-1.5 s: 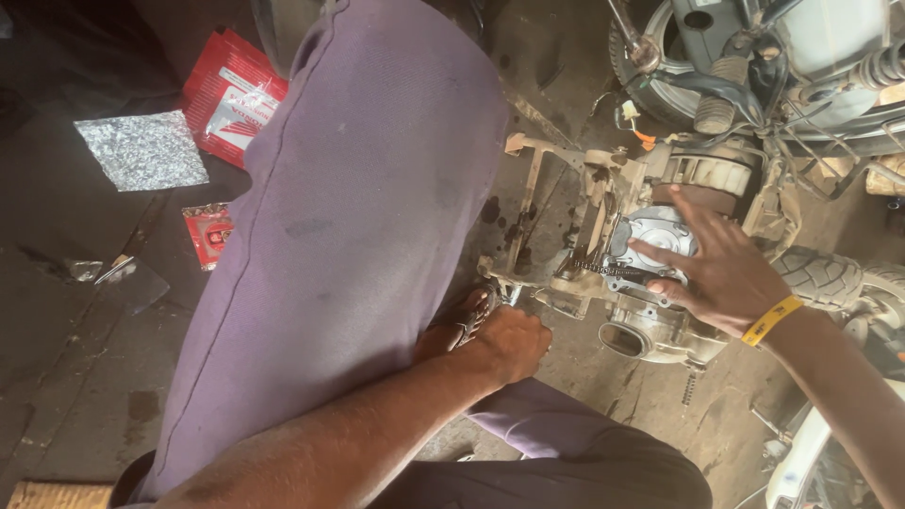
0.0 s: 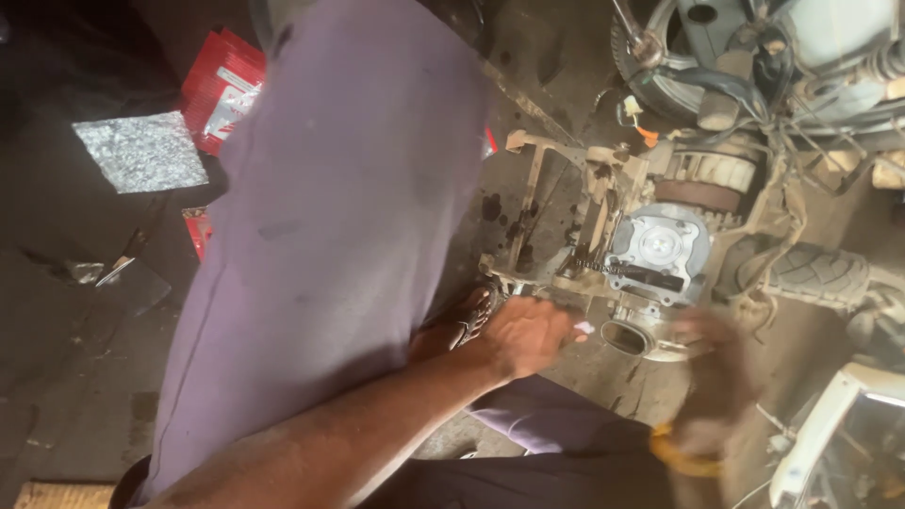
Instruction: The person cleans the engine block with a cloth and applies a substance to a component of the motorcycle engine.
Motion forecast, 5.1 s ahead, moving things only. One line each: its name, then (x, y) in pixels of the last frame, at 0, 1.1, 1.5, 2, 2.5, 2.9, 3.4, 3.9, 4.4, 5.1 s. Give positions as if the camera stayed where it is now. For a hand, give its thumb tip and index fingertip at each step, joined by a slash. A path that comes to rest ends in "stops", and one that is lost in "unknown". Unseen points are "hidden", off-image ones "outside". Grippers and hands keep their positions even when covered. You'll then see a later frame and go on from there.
small sealant tube: (583, 328) (576, 322) (577, 311) (576, 311) (577, 311) (576, 312) (572, 313) stops
left hand: (574, 338)/(561, 335) (552, 329)/(567, 323) (578, 320)/(546, 327) (573, 320)/(549, 323) (566, 326)/(548, 323) (572, 322)/(548, 323) (561, 336)/(543, 331) (564, 325)/(543, 326) (562, 324)/(536, 331) (566, 325)/(535, 333)
right hand: (696, 345)/(682, 329) (614, 360)/(613, 335) (647, 309)/(645, 260) (642, 294)/(630, 241) (641, 291)/(630, 242) (645, 290)/(634, 244) (615, 290)/(611, 241) (652, 289)/(641, 250) (653, 290)/(642, 251) (665, 302)/(648, 255)

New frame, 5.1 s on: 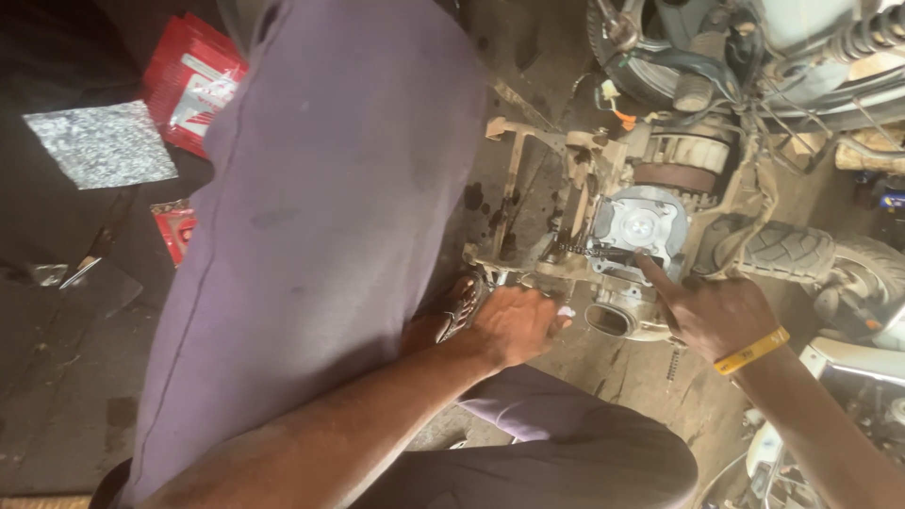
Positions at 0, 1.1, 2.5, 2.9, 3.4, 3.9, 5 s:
small sealant tube: (564, 311) (562, 315) (569, 318) (608, 284) (684, 234) (662, 231) (646, 291)
left hand: (562, 321)/(531, 329) (561, 324)/(532, 327) (574, 326)/(557, 319) (621, 300)/(613, 271) (691, 237)/(686, 222) (664, 244)/(669, 220) (640, 296)/(648, 290)
right hand: (660, 299)/(644, 252) (666, 303)/(652, 258) (673, 295)/(669, 251) (680, 335)/(699, 307) (647, 349)/(684, 327) (668, 352)/(712, 333) (641, 336)/(679, 312)

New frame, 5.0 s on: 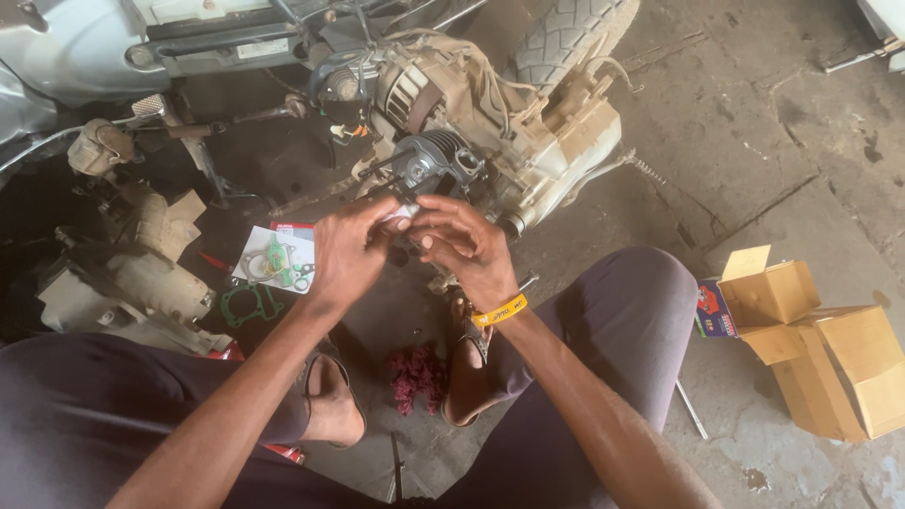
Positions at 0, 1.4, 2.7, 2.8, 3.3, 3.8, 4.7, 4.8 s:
small sealant tube: (397, 215) (306, 142) (312, 144) (315, 143) (317, 145) (320, 148) (333, 156) (333, 154)
left hand: (398, 223)/(398, 212) (315, 134)/(324, 150) (321, 135)/(331, 151) (325, 135)/(333, 151) (330, 134)/(337, 154) (330, 137)/(339, 160) (343, 147)/(340, 161) (343, 148)/(340, 160)
right hand: (425, 244)/(422, 199) (468, 184)/(428, 141) (483, 210)/(452, 164) (480, 213)/(449, 165) (480, 217)/(460, 180) (472, 219)/(457, 183) (472, 203)/(455, 175) (469, 203)/(452, 174)

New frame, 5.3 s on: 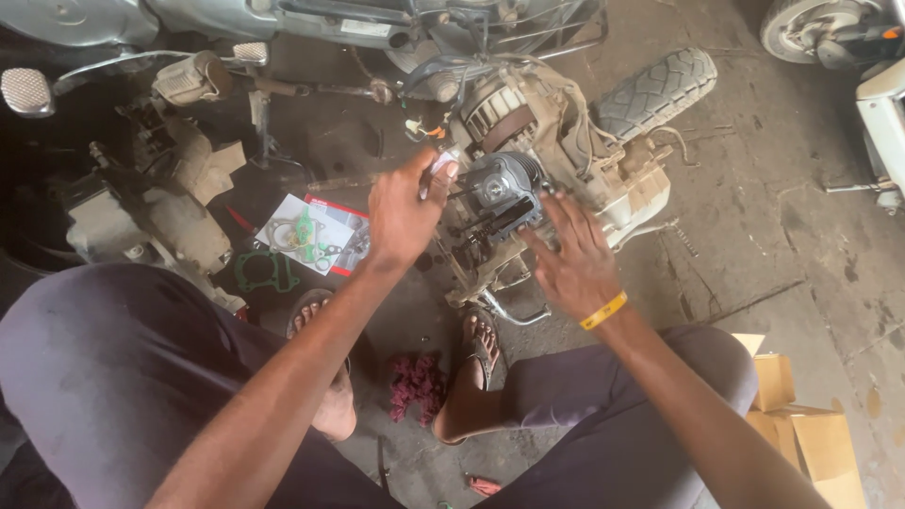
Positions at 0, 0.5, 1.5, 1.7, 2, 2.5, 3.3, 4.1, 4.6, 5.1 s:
small sealant tube: (440, 165) (422, 179) (442, 227) (443, 229) (447, 240) (453, 283) (459, 282) (446, 276) stops
left hand: (453, 165)/(438, 166) (431, 181)/(422, 179) (441, 234)/(434, 217) (444, 235)/(438, 219) (445, 246)/(447, 232) (447, 291)/(451, 292) (454, 288)/(460, 277) (445, 280)/(447, 270) (450, 281)/(443, 273) (449, 284)/(441, 276)
right hand: (534, 260)/(523, 228) (502, 274)/(489, 239) (489, 276)/(497, 238) (492, 278)/(495, 240) (497, 282)/(490, 245) (479, 304)/(470, 282) (482, 302)/(473, 284) (503, 285)/(491, 242) stops

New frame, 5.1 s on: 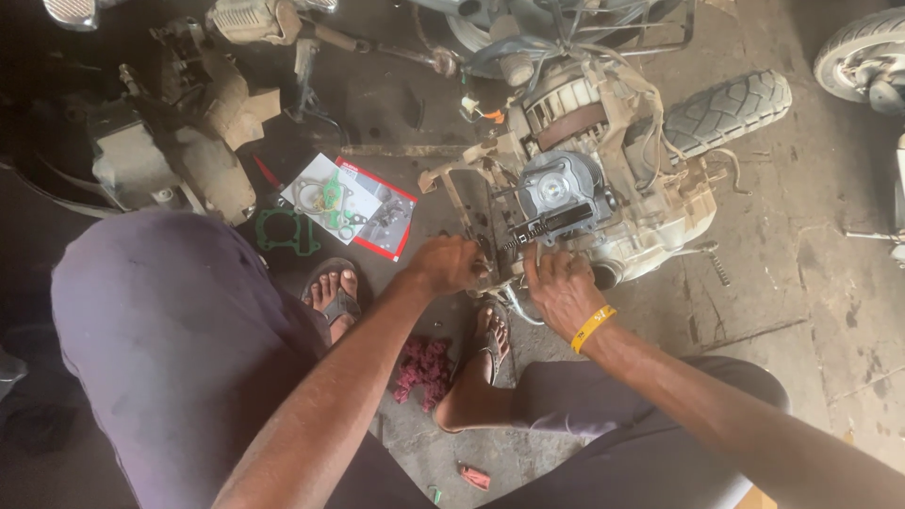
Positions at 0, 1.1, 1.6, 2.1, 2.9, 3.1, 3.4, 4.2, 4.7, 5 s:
right hand: (543, 284)/(538, 242) (551, 270)/(544, 238) (557, 278)/(539, 239) (548, 279)/(537, 238) (513, 259)/(531, 251) (516, 266)/(535, 247) (518, 277)/(542, 242) (563, 253)/(555, 217) (588, 251)/(577, 212) (598, 238)/(588, 195)

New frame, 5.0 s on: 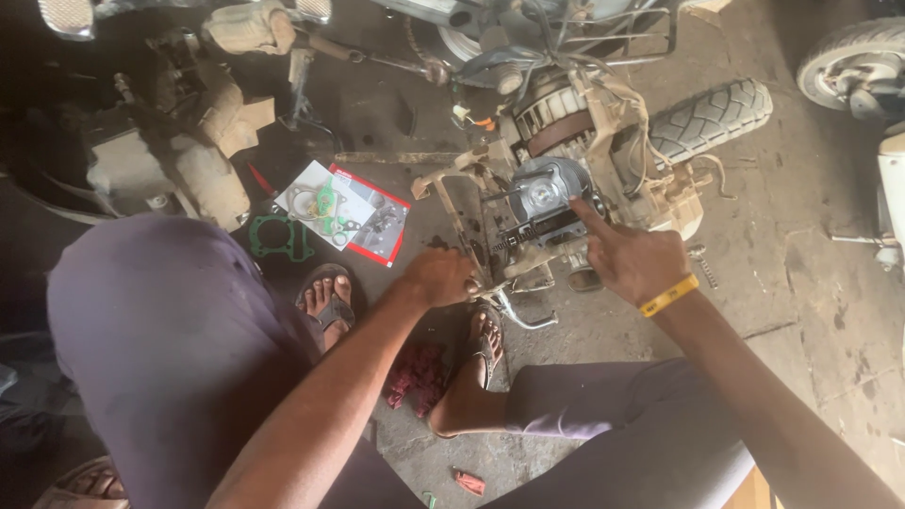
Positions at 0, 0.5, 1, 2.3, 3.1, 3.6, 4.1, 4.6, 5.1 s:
small sealant tube: (474, 280) (480, 267) (477, 237) (475, 246) (470, 298) (483, 271) (486, 258) (486, 255) (485, 249)
left hand: (469, 285)/(465, 281) (484, 269)/(475, 267) (481, 241)/(478, 233) (479, 253)/(476, 245) (485, 294)/(487, 301) (481, 271)/(478, 281) (482, 263)/(489, 264) (484, 258)/(491, 251) (484, 253)/(479, 253)
right hand: (591, 239)/(580, 197) (593, 270)/(585, 227) (558, 284)/(553, 240) (542, 294)/(531, 256) (493, 291)/(485, 302) (492, 288)/(499, 264) (500, 287)/(509, 261) (499, 286)/(506, 257) (579, 287)/(590, 230)

